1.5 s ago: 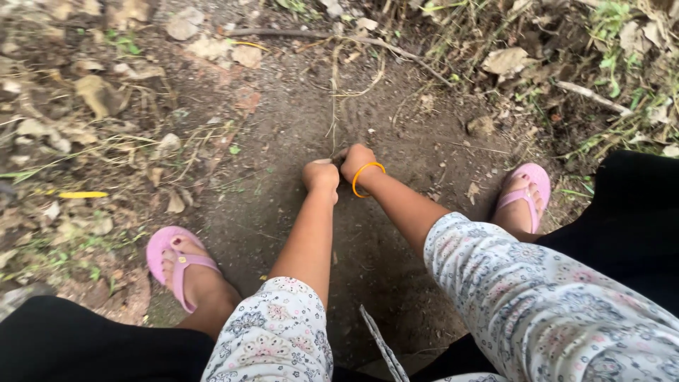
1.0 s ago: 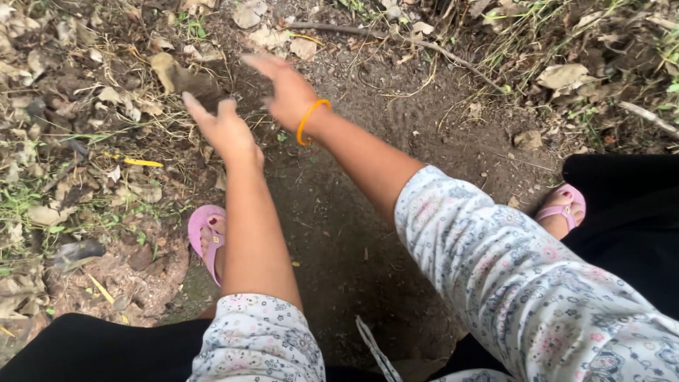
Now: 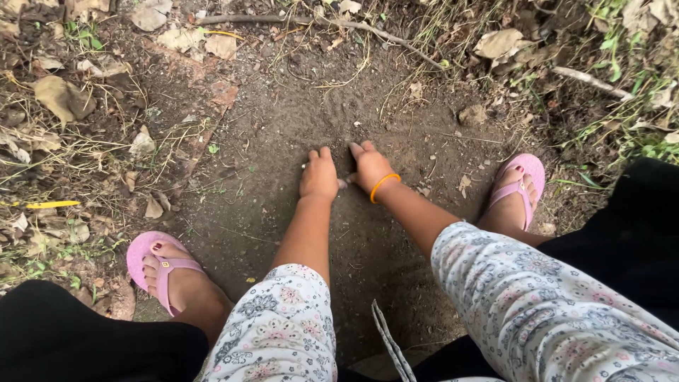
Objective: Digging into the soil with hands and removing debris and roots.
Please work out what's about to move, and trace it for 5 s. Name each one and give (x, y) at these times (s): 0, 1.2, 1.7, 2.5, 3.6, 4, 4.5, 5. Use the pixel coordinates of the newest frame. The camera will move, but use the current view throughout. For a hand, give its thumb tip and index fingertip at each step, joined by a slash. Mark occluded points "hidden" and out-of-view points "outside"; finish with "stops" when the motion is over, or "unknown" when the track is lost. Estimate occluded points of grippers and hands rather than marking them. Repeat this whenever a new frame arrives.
handful of loose soil: hidden (326, 154) (331, 168) (172, 85) hidden hidden hidden hidden
left hand: (342, 185)/(326, 158) (319, 154)/(316, 135) (327, 173)/(325, 159) (145, 120)/(119, 108) (318, 172)/(316, 166) (325, 169)/(322, 162) (343, 175)/(314, 153) (399, 137)/(401, 110)
right hand: (352, 182)/(351, 144) (332, 154)/(323, 136) (339, 170)/(331, 158) (191, 106)/(188, 45) (330, 172)/(325, 165) (346, 162)/(345, 152) (364, 169)/(359, 155) (428, 133)/(431, 104)

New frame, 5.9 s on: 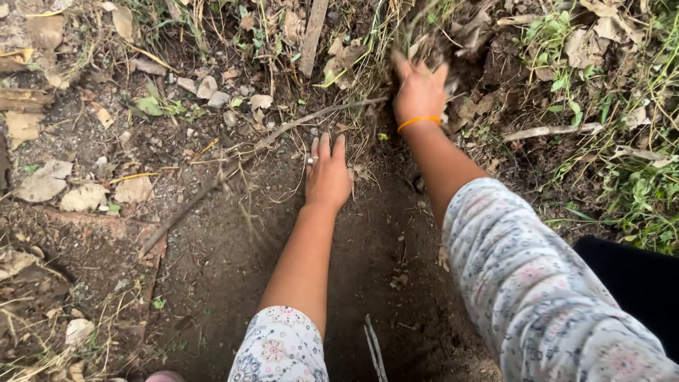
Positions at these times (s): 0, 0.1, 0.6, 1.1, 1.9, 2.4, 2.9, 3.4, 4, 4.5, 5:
long thin bent stick: (255, 149) (252, 149) (188, 181) (165, 193) stops
broad dry beige leaf: (374, 128) (370, 131) (346, 148) (380, 279) stops
clump of dry grass and roots: (408, 45) (409, 63) (359, 125) (358, 98) (366, 118) (317, 165) (313, 195) (321, 204) (350, 204) (349, 193) (347, 206)
orange-brown piece of wood: hidden hidden hidden hidden hidden (305, 127) (321, 141) stops
left hand: (346, 171)/(339, 134) (346, 175)/(337, 140) (334, 215)/(307, 173) (322, 207)/(291, 166) (330, 220)/(301, 180) (320, 253)/(267, 226) (298, 245)/(264, 236) (308, 267)/(276, 236) (324, 264)/(298, 227) (304, 244)/(305, 238) (314, 254)/(265, 227)
right hand: (420, 82)/(397, 50) (408, 100)/(390, 81) (343, 184)/(326, 169) (383, 111)/(422, 70) (353, 159)/(366, 153) (315, 215)/(325, 202) (323, 207)/(320, 159) (370, 194)/(359, 175) (375, 261)/(342, 236) (366, 224)/(357, 217) (390, 208)/(374, 191)

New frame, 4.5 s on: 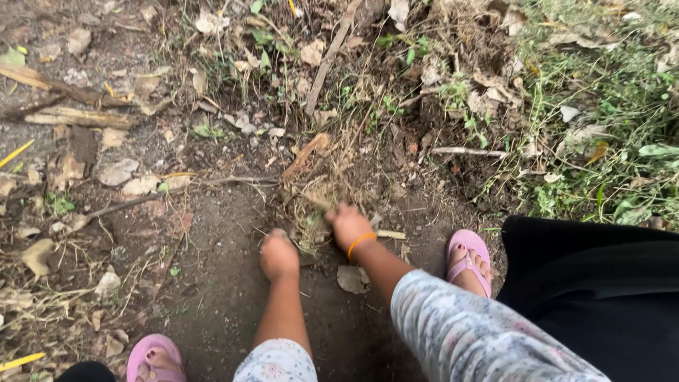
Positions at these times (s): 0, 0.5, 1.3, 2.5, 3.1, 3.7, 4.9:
broad dry beige leaf: (352, 279) (352, 279) (352, 279) (347, 264) (301, 234) (298, 229) outside
clump of dry grass and roots: (324, 196) (315, 209) (310, 182) (298, 167) stops
orange-brown piece of wood: (306, 156) (306, 156) (302, 151) (289, 149) stops
left hand: (284, 241)/(286, 237) (291, 248)/(249, 223) (301, 244)/(277, 215) (312, 269)/(276, 235) (296, 253)/(270, 233) (295, 241)/(289, 223) outside
right hand: (338, 224)/(331, 219) (356, 207)/(343, 193) (314, 229)/(301, 209) (345, 272)/(340, 225) (312, 243)/(315, 202) (306, 244)/(307, 236) (62, 262)/outside

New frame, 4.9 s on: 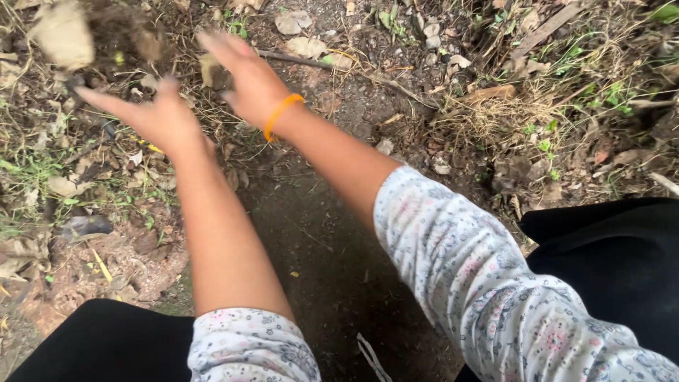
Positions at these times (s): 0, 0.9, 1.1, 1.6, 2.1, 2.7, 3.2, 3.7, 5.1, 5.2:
clump of dry grass and roots: (499, 122) (499, 122) (499, 122) (499, 122) (495, 132) (498, 144) stops
small tan stone: (384, 147) (374, 175) (366, 162) (343, 124) (343, 124) (343, 124) (362, 152) (378, 176) hidden hidden
left hand: (172, 84)/(77, 85) (363, 194)/(353, 168) (349, 170)/(344, 154) (372, 165)/(374, 142) (370, 185)/(373, 164) (350, 188)/(325, 146) (358, 174)/(351, 140) (374, 207)/(376, 186) (344, 190)/(337, 182) (345, 189)/(340, 186)
right hand: (228, 95)/(196, 33) (389, 179)/(382, 158) (392, 143)/(380, 117) (406, 133)/(399, 122) (426, 169)/(421, 167) (382, 166)/(379, 156) (370, 156)/(357, 139) (393, 192)/(384, 180) (373, 189)/(355, 173) (370, 193)/(359, 178)

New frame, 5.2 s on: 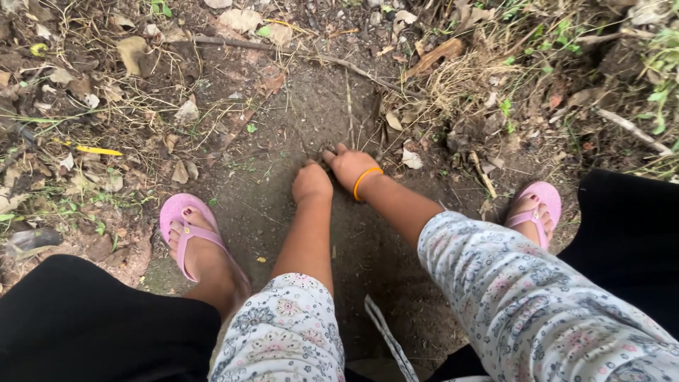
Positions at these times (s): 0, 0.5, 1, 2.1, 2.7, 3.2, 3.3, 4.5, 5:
handful of soil and dry stems: (327, 170) (334, 170) (221, 147) hidden hidden hidden hidden hidden hidden
left hand: (313, 168)/(308, 166) (332, 182)/(333, 165) (231, 163)/(238, 167) (341, 189)/(311, 156) (335, 155)/(320, 123) (349, 180)/(352, 165) (353, 185)/(354, 171) (340, 172)/(331, 141) (333, 157)/(333, 161)
right hand: (339, 168)/(325, 154) (341, 169)/(333, 154) (225, 154)/(205, 130) (351, 162)/(338, 143) (349, 123)/(327, 105) (367, 168)/(354, 149) (368, 172)/(356, 155) (356, 155)/(340, 137) (351, 164)/(344, 161)

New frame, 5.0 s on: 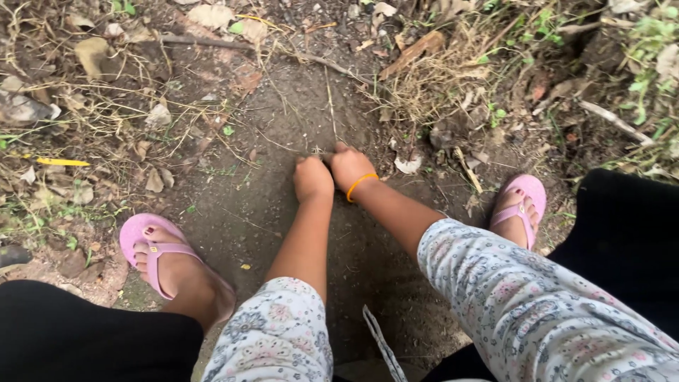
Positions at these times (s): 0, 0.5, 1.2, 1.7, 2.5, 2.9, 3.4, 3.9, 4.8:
handful of soil and debris: (328, 162) (323, 155) outside hidden hidden hidden hidden hidden hidden
handful of dark soil: hidden hidden hidden hidden hidden (332, 168) (318, 159) (29, 42) hidden
left hand: (316, 158)/(316, 162) (314, 142)/(325, 147) (14, 134)/(9, 143) (331, 178)/(326, 158) (322, 177)/(315, 158) (322, 180)/(324, 159) (315, 168)/(319, 162) (180, 110)/(159, 107) (300, 164)/(296, 156)
right hand: (333, 165)/(327, 162) (318, 161)/(317, 150) (139, 96)/(76, 33) (341, 172)/(330, 160) (348, 175)/(335, 138) (348, 169)/(328, 148) (327, 161)/(318, 149) (218, 77)/(206, 53) (369, 149)/(359, 128)

